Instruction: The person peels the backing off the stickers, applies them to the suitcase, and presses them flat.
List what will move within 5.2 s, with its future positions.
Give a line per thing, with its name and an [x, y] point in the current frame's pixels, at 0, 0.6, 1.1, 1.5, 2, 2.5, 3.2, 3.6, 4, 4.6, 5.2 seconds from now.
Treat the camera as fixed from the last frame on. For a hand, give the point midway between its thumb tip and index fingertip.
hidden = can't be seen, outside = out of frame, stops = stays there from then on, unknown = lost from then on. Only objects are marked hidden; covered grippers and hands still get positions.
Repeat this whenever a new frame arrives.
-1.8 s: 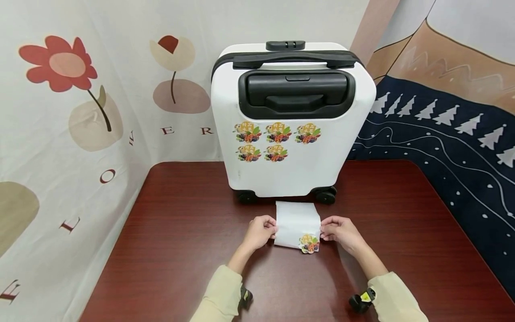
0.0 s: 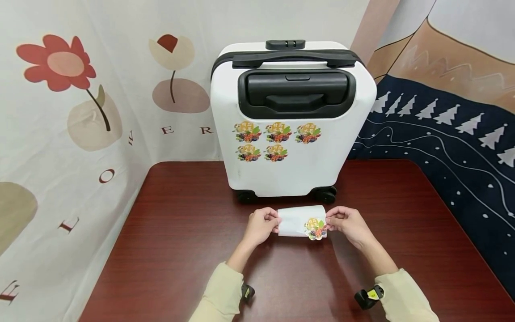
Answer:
translucent white backing sheet: [302, 219] [302, 219] [302, 220] [301, 219] [302, 220] [303, 221] [301, 224] [300, 229] [300, 232] stops
colorful fruit sticker: [315, 228] [316, 230] [315, 229] [315, 230] [316, 232] [317, 233] [319, 232] [319, 232] [317, 230] [313, 229] [301, 228]
left hand: [273, 220] [274, 221] [274, 220] [274, 220] [274, 221] [276, 223] [276, 229] [276, 238] [276, 242] [276, 232] [283, 228]
right hand: [319, 220] [321, 217] [315, 220] [313, 222] [314, 224] [316, 227] [320, 227] [319, 227] [317, 226] [313, 225] [303, 223]

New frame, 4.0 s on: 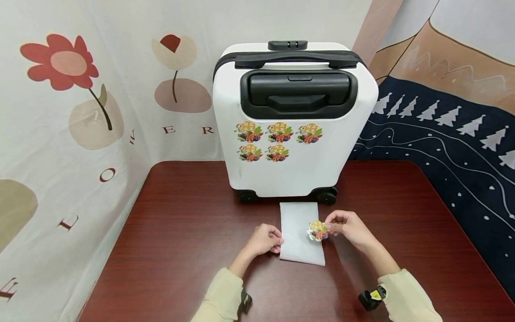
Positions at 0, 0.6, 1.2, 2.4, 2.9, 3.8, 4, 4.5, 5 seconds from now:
colorful fruit sticker: [318, 231] [313, 230] [302, 228] [299, 222] [298, 207] [300, 178] [300, 173] [302, 164] [303, 158]
left hand: [276, 242] [277, 232] [284, 228] [282, 221] [281, 208] [283, 176] [285, 171] [286, 162] [289, 157]
right hand: [318, 226] [314, 225] [303, 224] [299, 217] [299, 204] [302, 175] [303, 169] [303, 161] [303, 156]

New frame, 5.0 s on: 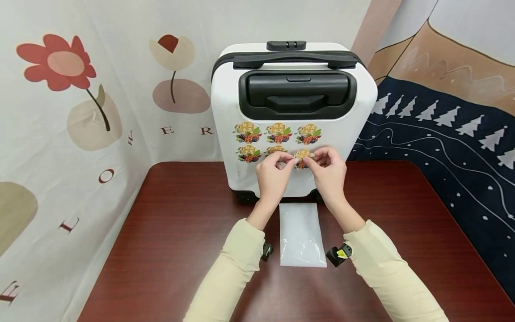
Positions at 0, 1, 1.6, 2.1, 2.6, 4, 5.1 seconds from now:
right hand: [302, 157] [303, 154] [302, 153] [302, 153] [309, 154] [298, 167] [300, 159]

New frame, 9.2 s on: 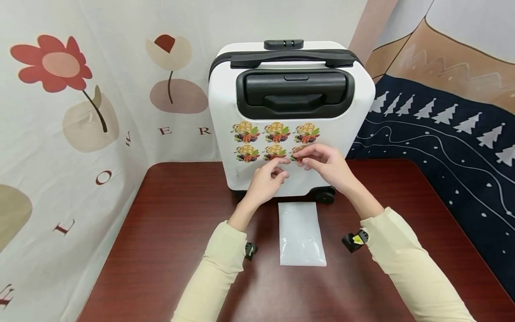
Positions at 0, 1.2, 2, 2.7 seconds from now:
right hand: [293, 158] [305, 160] [298, 154] [302, 156]

